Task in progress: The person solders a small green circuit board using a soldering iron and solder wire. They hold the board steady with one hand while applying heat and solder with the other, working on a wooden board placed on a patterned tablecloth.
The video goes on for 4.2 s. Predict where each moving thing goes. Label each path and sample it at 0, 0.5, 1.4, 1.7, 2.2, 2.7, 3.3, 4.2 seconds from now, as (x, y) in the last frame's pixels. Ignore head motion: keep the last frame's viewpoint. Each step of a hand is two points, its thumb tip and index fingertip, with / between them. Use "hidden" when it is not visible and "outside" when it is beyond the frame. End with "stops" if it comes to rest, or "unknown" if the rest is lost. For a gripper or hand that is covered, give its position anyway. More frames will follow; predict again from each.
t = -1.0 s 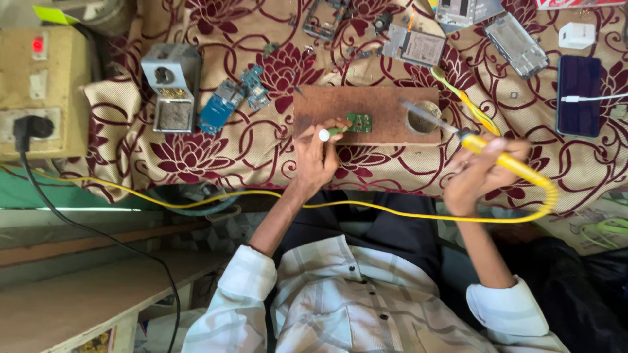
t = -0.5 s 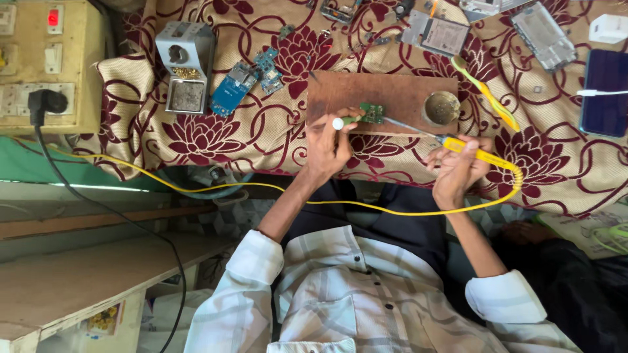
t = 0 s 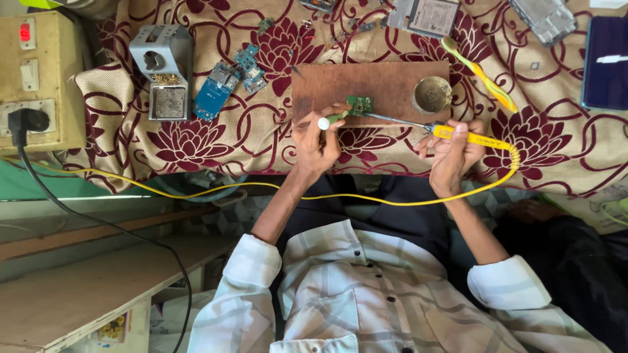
yellow soldering iron: (446, 132) (444, 132) (445, 129) (444, 133) (438, 140) (424, 126) (431, 120) (469, 138)
left hand: (336, 117)/(336, 119) (329, 112)/(334, 103) (334, 115)/(340, 114) (335, 115)/(340, 115) (336, 116)/(340, 115) (334, 116)/(338, 115) (330, 114)/(333, 113) (332, 115)/(332, 114)
right hand: (464, 125)/(452, 126) (464, 127)/(453, 126) (464, 126)/(454, 127) (459, 126)/(455, 131) (445, 131)/(450, 140) (428, 117)/(438, 135) (436, 110)/(441, 122) (489, 134)/(481, 137)

